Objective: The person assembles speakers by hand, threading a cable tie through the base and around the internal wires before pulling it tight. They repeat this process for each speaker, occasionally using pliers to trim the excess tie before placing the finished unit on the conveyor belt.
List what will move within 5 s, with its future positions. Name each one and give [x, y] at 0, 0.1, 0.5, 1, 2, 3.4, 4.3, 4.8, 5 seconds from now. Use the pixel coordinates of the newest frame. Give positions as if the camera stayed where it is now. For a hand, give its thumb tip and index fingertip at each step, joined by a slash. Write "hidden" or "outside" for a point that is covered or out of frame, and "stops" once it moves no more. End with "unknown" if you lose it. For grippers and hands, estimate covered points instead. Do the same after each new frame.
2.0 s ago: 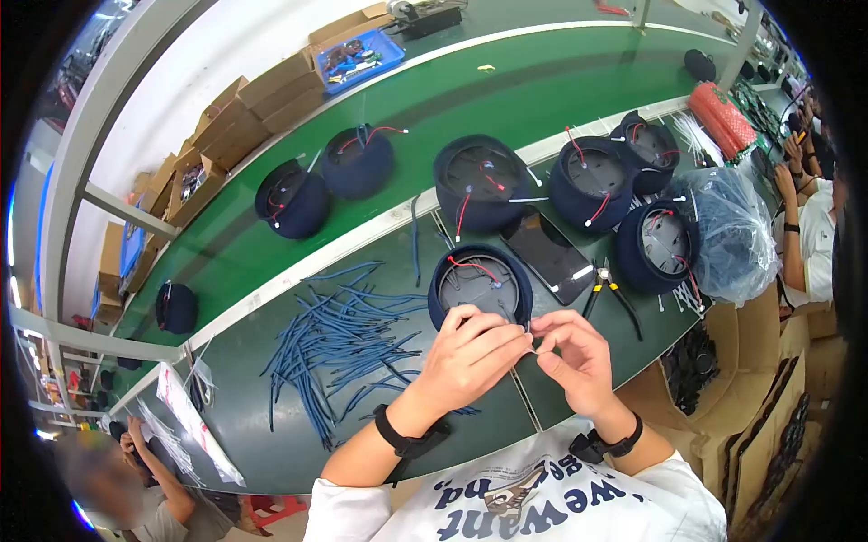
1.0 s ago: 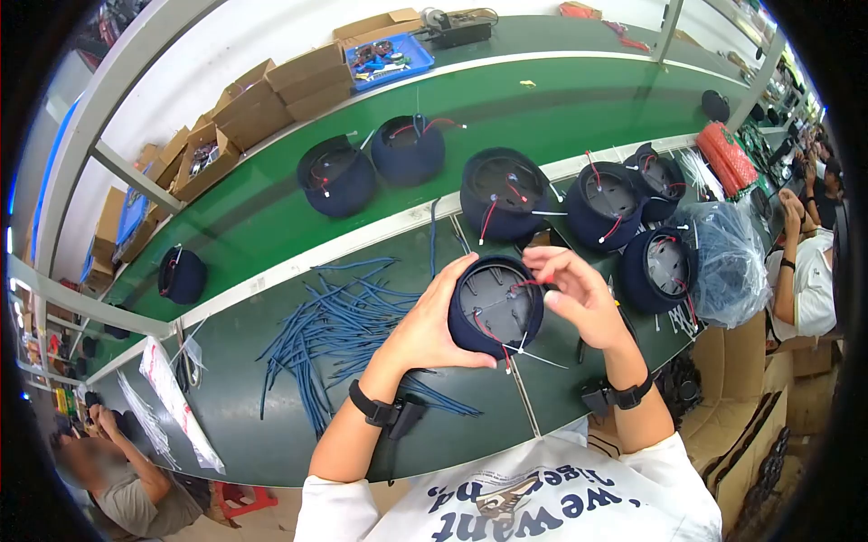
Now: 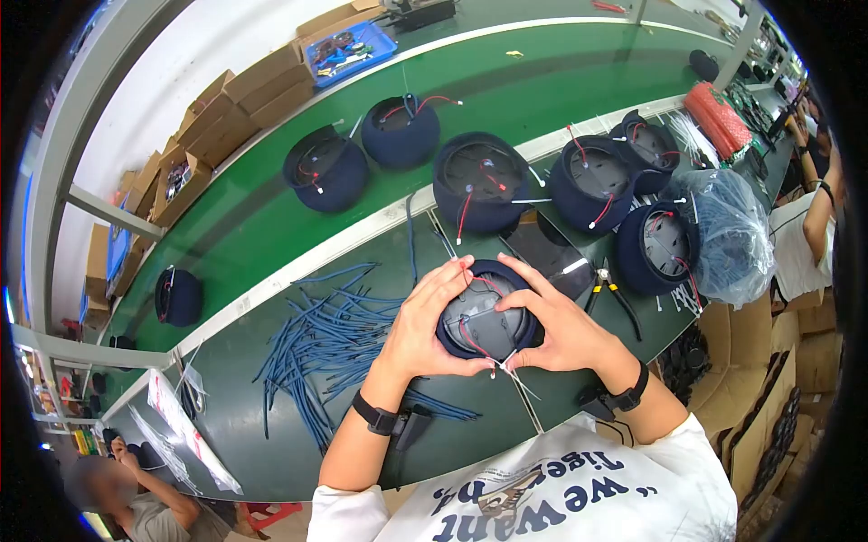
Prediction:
navy fabric-covered speaker: [488, 314] [489, 314] [493, 312] [489, 319] [502, 319] [489, 334] [478, 336] [476, 333] [475, 329]
navy fabric-covered speaker: [325, 169] [325, 169] [325, 169] [325, 169] [325, 169] [195, 385] [208, 391] stops
left hand: [486, 361]/[475, 274] [484, 363]/[481, 274] [499, 364]/[484, 246] [484, 385]/[470, 252] [498, 337]/[494, 309] [228, 380]/[169, 385] [456, 344]/[450, 347] [468, 393]/[478, 385] [490, 399]/[495, 387]
right hand: [507, 368]/[496, 284] [511, 359]/[506, 283] [507, 289]/[519, 277] [517, 294]/[519, 282] [518, 320]/[522, 309] [489, 383]/[514, 309] [508, 342]/[514, 339] [501, 407]/[515, 389] [505, 403]/[519, 397]

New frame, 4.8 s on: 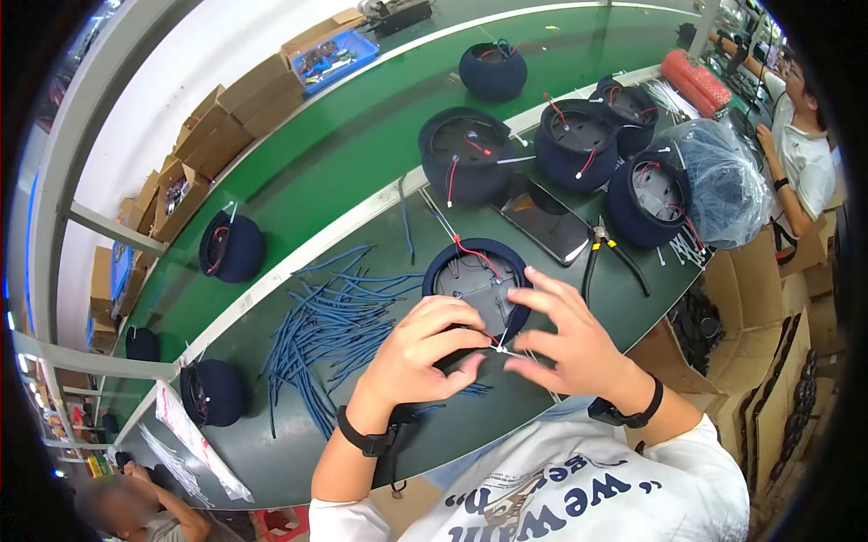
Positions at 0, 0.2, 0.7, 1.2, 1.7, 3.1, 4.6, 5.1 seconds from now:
navy fabric-covered speaker: [476, 291] [475, 289] [467, 290] [466, 286] [460, 276] [447, 256] [482, 264] [515, 277]
short blue cord: hidden hidden hidden hidden hidden [322, 291] [517, 251] [527, 294]
left hand: [475, 356]/[484, 343] [499, 361]/[501, 343] [447, 305]/[435, 279] [447, 283]/[436, 252] [455, 330]/[454, 323] [337, 292]/[332, 285] [480, 354]/[453, 264] [517, 352]/[501, 264]
right hand: [511, 370]/[524, 347] [515, 364]/[529, 356] [563, 299]/[561, 298] [478, 257]/[491, 248] [504, 310]/[502, 296] [607, 226]/[586, 215] [523, 275]/[516, 260] [534, 334]/[533, 321]

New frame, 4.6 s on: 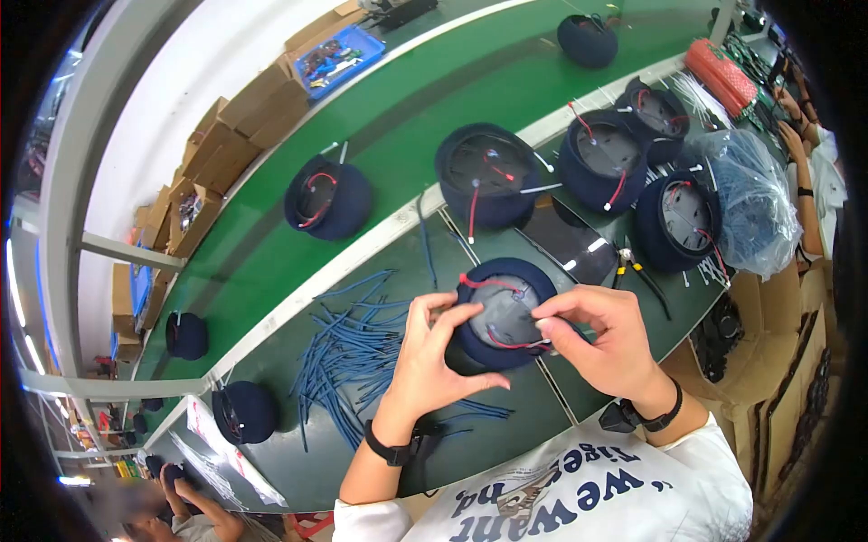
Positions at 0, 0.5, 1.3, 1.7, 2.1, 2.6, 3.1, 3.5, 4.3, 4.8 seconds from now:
navy fabric-covered speaker: [505, 314] [538, 324] [519, 315] [514, 313] [511, 315] [302, 263] [342, 196] stops
navy fabric-covered speaker: [328, 198] [328, 198] [328, 198] [328, 198] [328, 198] [328, 198] [408, 141] [387, 259] [510, 333] [512, 337]
short blue cord: [540, 320] [547, 362] [531, 349] [530, 346] [518, 346] [296, 265] [338, 175] stops
left hand: [501, 388]/[475, 306] [537, 384]/[523, 312] [531, 369]/[509, 326] [528, 365]/[501, 322] [528, 366]/[503, 323] [354, 286]/[260, 261] [425, 176]/[387, 148] [381, 327]/[341, 291] [493, 291]/[486, 288] [484, 306]/[479, 302]
right hand: [545, 327]/[539, 313] [554, 377]/[553, 366] [554, 372]/[541, 358] [541, 360]/[536, 347] [535, 379]/[524, 348] [546, 351]/[548, 328] [525, 346]/[519, 330] [560, 319]/[550, 313] [526, 303]/[540, 293] [532, 303]/[551, 286]

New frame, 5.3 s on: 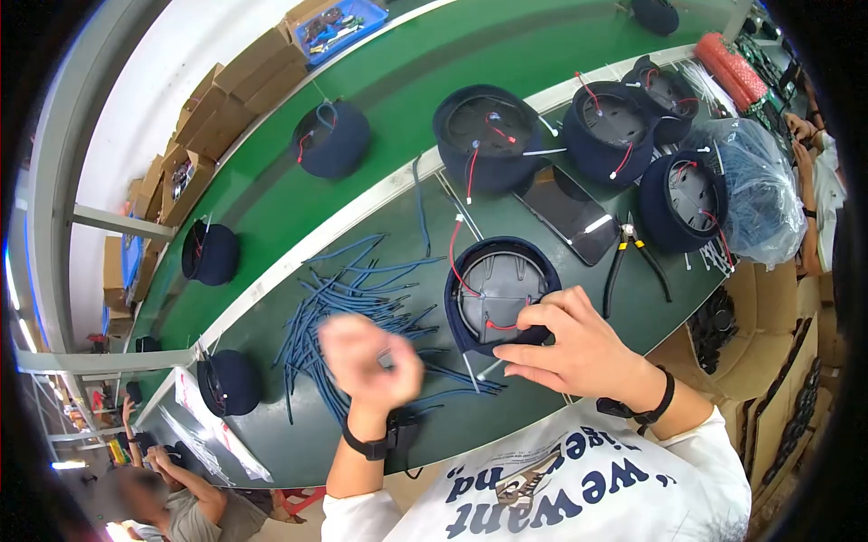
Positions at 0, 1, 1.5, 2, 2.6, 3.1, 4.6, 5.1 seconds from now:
left hand: [401, 332]/[386, 328] [490, 387]/[490, 379] [494, 381]/[490, 369] [501, 377]/[495, 365] [491, 352]/[484, 339] [468, 262]/[469, 254] [504, 372]/[470, 256] [497, 369]/[472, 258]
right hand: [514, 375]/[509, 357] [527, 362]/[530, 356] [517, 376]/[515, 364] [514, 369]/[510, 364] [568, 370]/[574, 360] [511, 266]/[517, 260] [537, 283]/[541, 262] [521, 376]/[521, 245]

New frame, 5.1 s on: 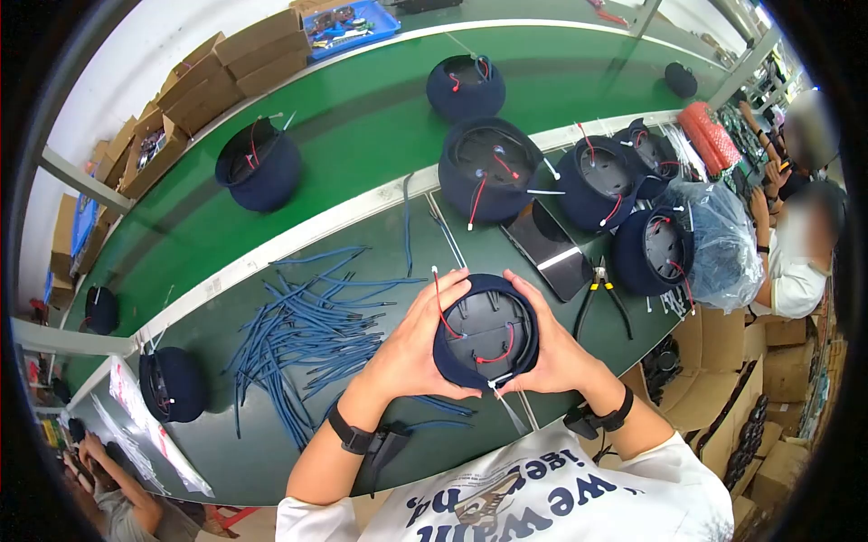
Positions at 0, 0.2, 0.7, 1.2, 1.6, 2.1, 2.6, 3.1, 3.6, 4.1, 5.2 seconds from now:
navy fabric-covered speaker: [484, 331] [487, 331] [499, 340] [499, 336] [496, 334] [501, 342] [496, 337] [494, 337] [497, 340] [482, 344] [481, 343]
left hand: [477, 393]/[471, 283] [477, 394]/[472, 282] [492, 402]/[503, 282] [491, 394]/[506, 305] [501, 418]/[513, 397] [506, 398]/[500, 326] [496, 398]/[471, 289] [490, 371]/[481, 308] [483, 361]/[426, 314] [478, 380]/[473, 357] [490, 389]/[457, 305]
right hand: [498, 401]/[512, 276] [503, 402]/[515, 279] [522, 320]/[538, 304] [520, 338]/[532, 322] [524, 406]/[533, 397] [552, 366]/[555, 352] [518, 341]/[519, 308] [551, 314]/[523, 289] [518, 325]/[507, 286] [488, 333]/[470, 304] [465, 372]/[475, 360]

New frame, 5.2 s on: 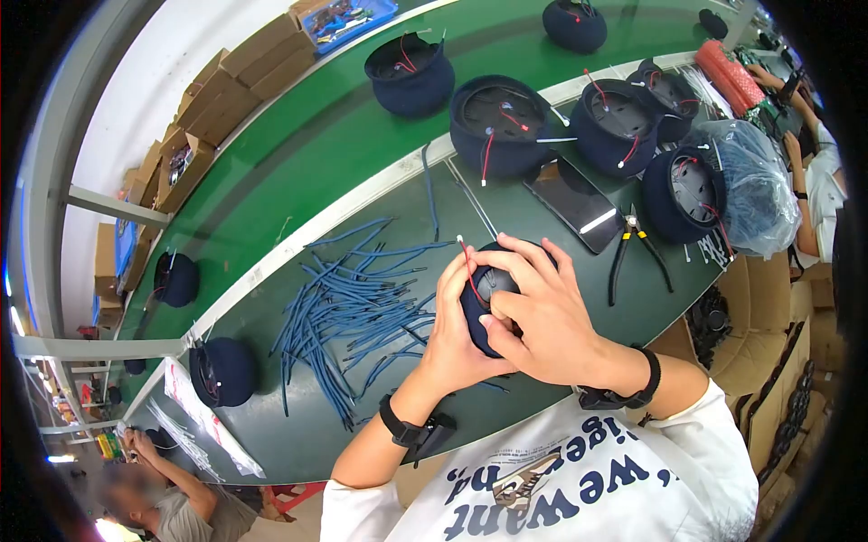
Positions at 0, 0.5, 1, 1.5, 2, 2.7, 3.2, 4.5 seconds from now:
navy fabric-covered speaker: [505, 298] [506, 282] [504, 274] [500, 276] [501, 277] [506, 279] [506, 279] [523, 288]
short blue cord: hidden hidden hidden hidden [396, 293] [445, 331] [534, 293] [528, 333]
left hand: [523, 349]/[476, 261] [517, 328]/[479, 277] [518, 333]/[529, 321] [506, 328]/[506, 319] [403, 299]/[399, 289] [411, 354]/[396, 347] [493, 290]/[491, 278] [518, 341]/[524, 283]
right hand: [490, 329]/[501, 317] [530, 353]/[545, 340] [545, 336]/[559, 330] [551, 335]/[566, 328] [532, 278]/[520, 243] [503, 308]/[441, 311] [577, 279]/[568, 264] [541, 339]/[542, 332]

